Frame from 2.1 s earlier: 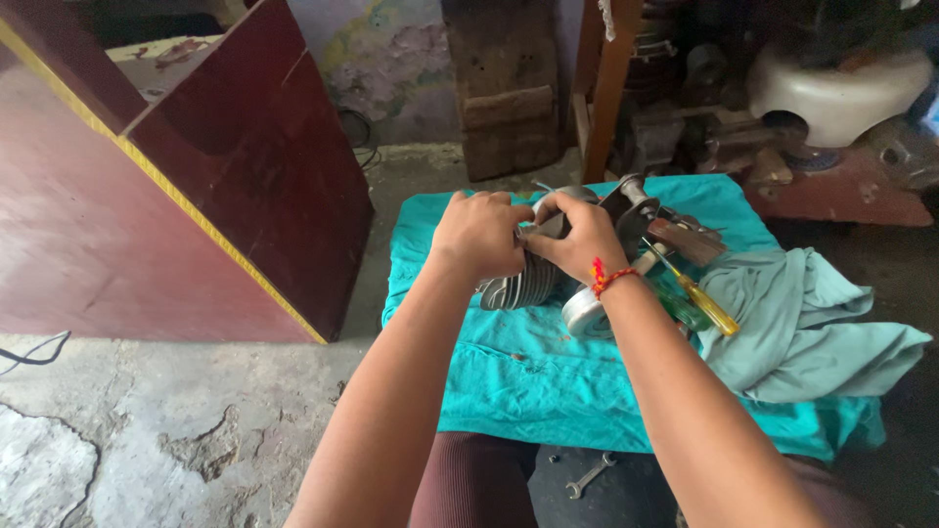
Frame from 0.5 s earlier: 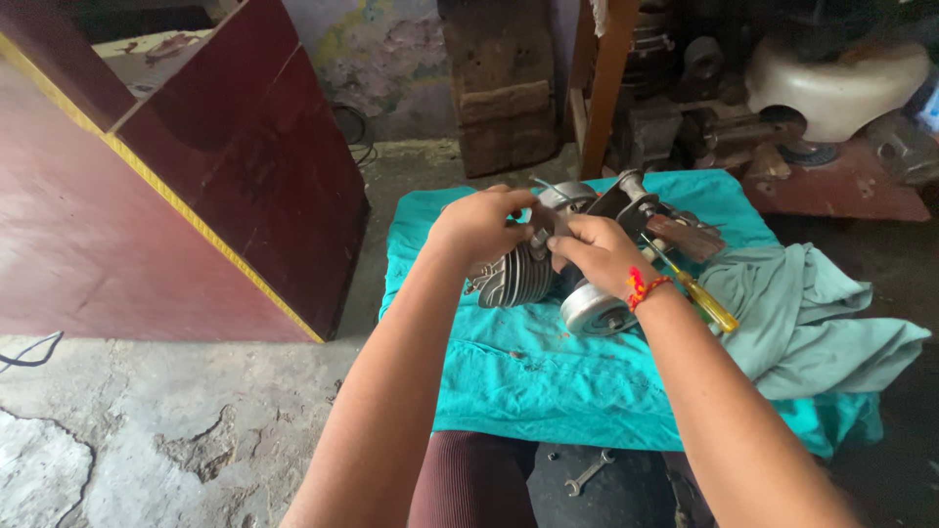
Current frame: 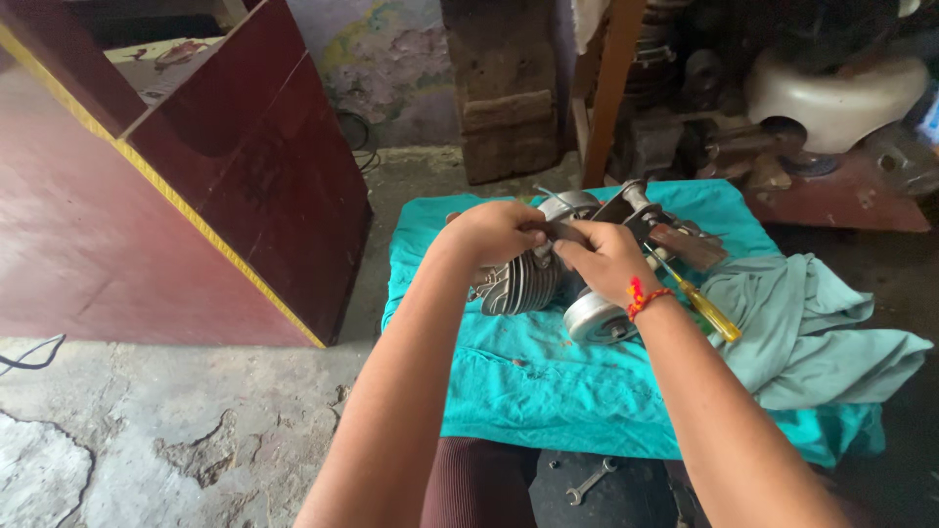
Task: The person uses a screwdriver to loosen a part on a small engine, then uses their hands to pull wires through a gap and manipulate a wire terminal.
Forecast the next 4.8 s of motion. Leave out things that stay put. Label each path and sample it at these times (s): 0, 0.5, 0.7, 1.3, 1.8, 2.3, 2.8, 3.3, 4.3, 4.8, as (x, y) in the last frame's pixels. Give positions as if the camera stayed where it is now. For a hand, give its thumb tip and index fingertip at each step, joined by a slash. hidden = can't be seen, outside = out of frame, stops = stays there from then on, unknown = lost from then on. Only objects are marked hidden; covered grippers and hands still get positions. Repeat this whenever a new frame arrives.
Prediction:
left hand: (544, 240)/(540, 231) (540, 248)/(544, 236) (541, 248)/(542, 238) (534, 260)/(532, 252) (534, 249)/(523, 240) (540, 250)/(531, 246) stops
right hand: (556, 248)/(556, 249) (553, 251)/(561, 269) (554, 259)/(561, 273) (558, 256)/(552, 256) (560, 253)/(561, 245) (559, 247)/(559, 251) (555, 254)/(559, 269) stops

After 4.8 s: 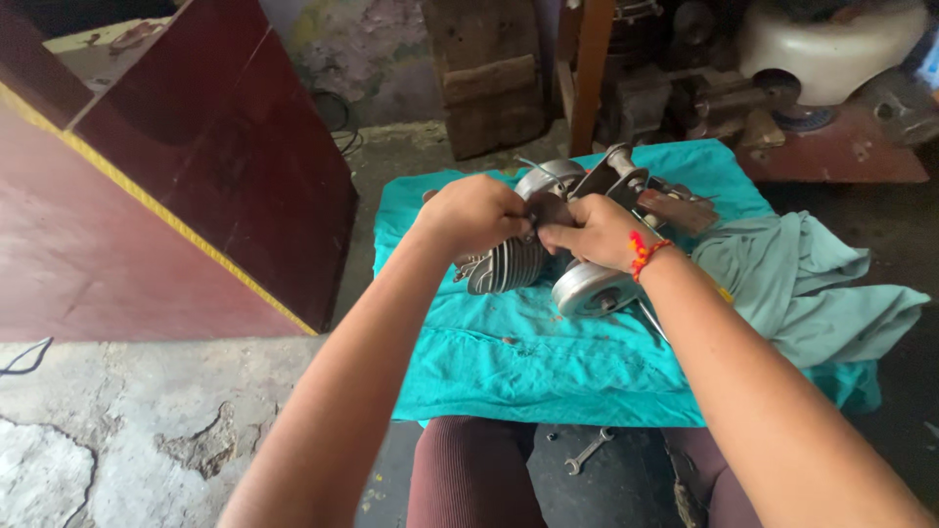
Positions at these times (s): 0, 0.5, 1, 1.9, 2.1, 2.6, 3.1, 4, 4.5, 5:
small brown piece of sandpaper: (549, 210) (553, 206) (549, 205) (557, 208) (548, 218) (537, 176) (517, 182) (530, 211) (539, 194) (540, 210)
left hand: (526, 230)/(518, 224) (530, 233)/(520, 226) (523, 222)/(517, 215) (526, 227)/(514, 225) (524, 224)/(509, 220) (514, 196)/(502, 211) (515, 203)/(510, 207) (518, 205)/(522, 179) (514, 210)/(513, 180) (512, 213)/(514, 187)
right hand: (543, 233)/(553, 247) (546, 228)/(553, 245) (546, 233)/(553, 247) (547, 227)/(546, 232) (549, 249)/(555, 258) (562, 193)/(570, 202) (535, 196)/(520, 158) (535, 222)/(547, 201) (553, 210)/(565, 213) (529, 231)/(544, 224)

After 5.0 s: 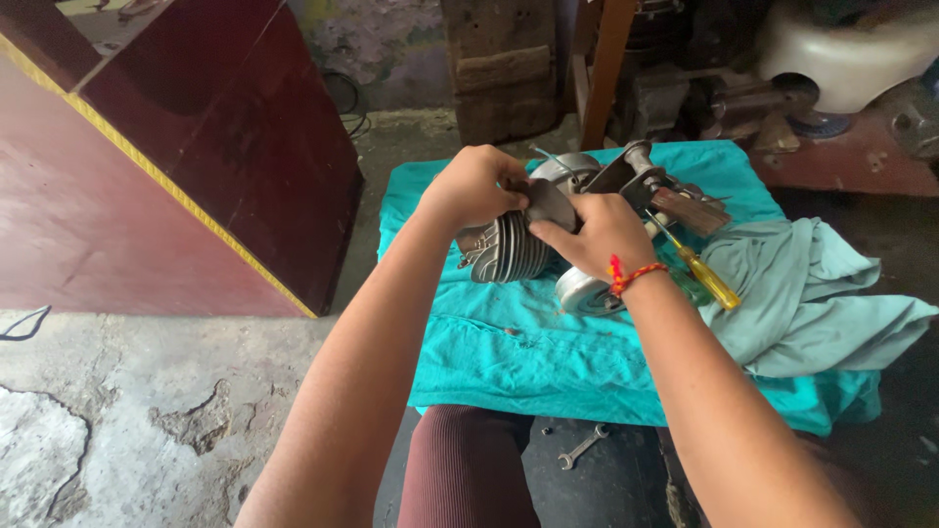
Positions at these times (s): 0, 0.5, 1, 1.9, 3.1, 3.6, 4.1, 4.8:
right hand: (538, 224)/(553, 218) (546, 219)/(558, 216) (547, 216)/(559, 204) (556, 205)/(572, 199) (554, 213)/(575, 214) (546, 222)/(565, 215) (553, 216)/(573, 208) (557, 214)/(578, 213)

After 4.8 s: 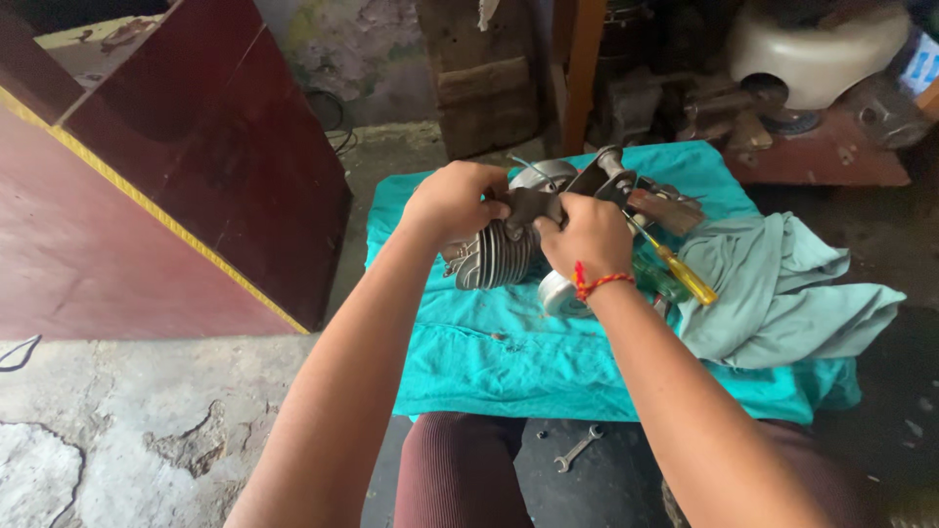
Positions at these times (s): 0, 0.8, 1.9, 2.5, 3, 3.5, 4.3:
left hand: (504, 214)/(507, 192) (499, 195)/(493, 182) (505, 213)/(502, 195) (499, 198)/(494, 183) (500, 200)/(495, 185) (498, 192)/(492, 178) (505, 209)/(502, 192)

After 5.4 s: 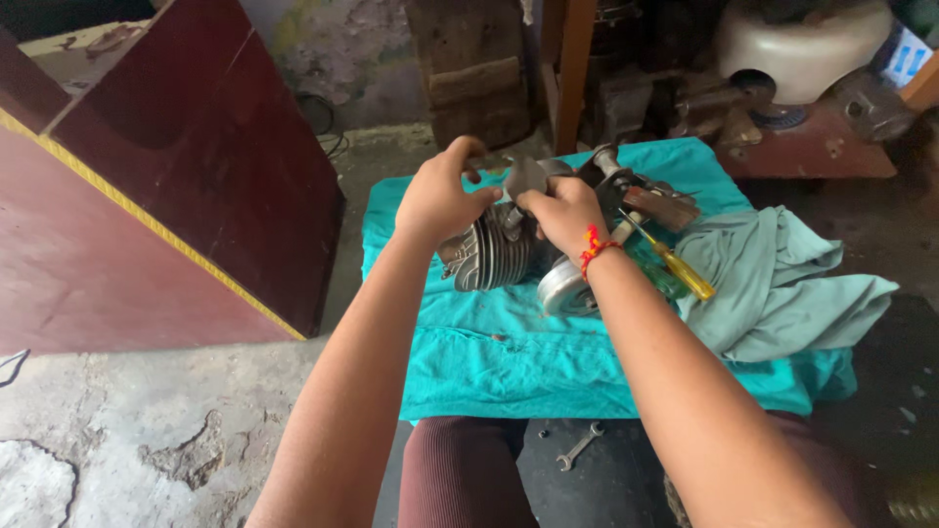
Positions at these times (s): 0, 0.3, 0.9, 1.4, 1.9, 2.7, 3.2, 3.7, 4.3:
small brown piece of sandpaper: (525, 179) (519, 187) (514, 202) (545, 162) (499, 177) (498, 188) (536, 190) (533, 195) (533, 200)
left hand: (498, 194)/(484, 150) (499, 191)/(507, 147) (499, 218)/(495, 190) (497, 192)/(495, 171) (493, 205)/(488, 113) (488, 199)/(471, 195) (485, 212)/(487, 187) (510, 297)/(491, 194) (482, 244)/(485, 185)
right hand: (521, 195)/(522, 206) (508, 210)/(515, 209) (505, 228)/(512, 217) (543, 185)/(545, 184) (510, 198)/(522, 196) (499, 208)/(505, 176) (526, 191)/(526, 176) (532, 195)/(524, 182) (527, 199)/(517, 191)

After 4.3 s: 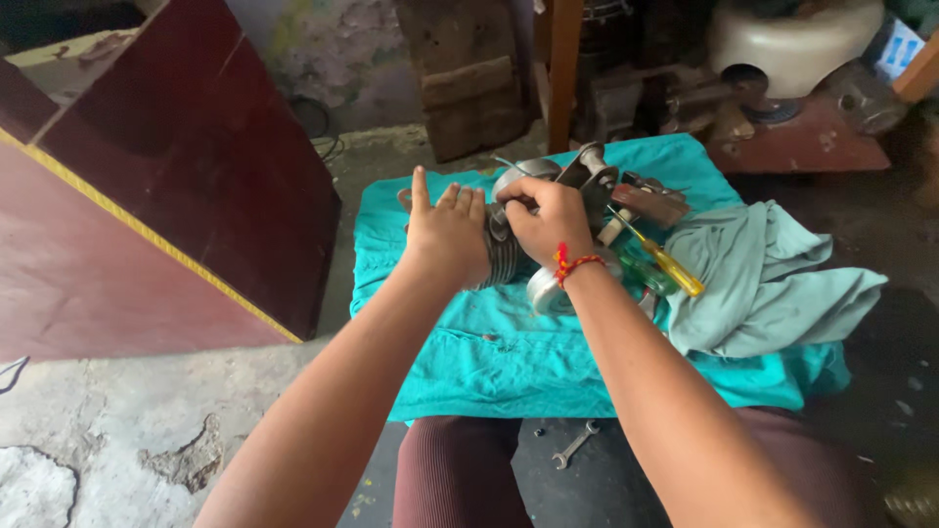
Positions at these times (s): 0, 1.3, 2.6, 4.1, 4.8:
left hand: (471, 246)/(473, 187) (489, 269)/(476, 186) (467, 235)/(465, 236) (487, 202)/(495, 176) (484, 201)/(485, 196)
right hand: (514, 200)/(503, 193) (489, 202)/(510, 216) (500, 189)/(514, 202) (517, 189)/(512, 178) (501, 208)/(504, 194)

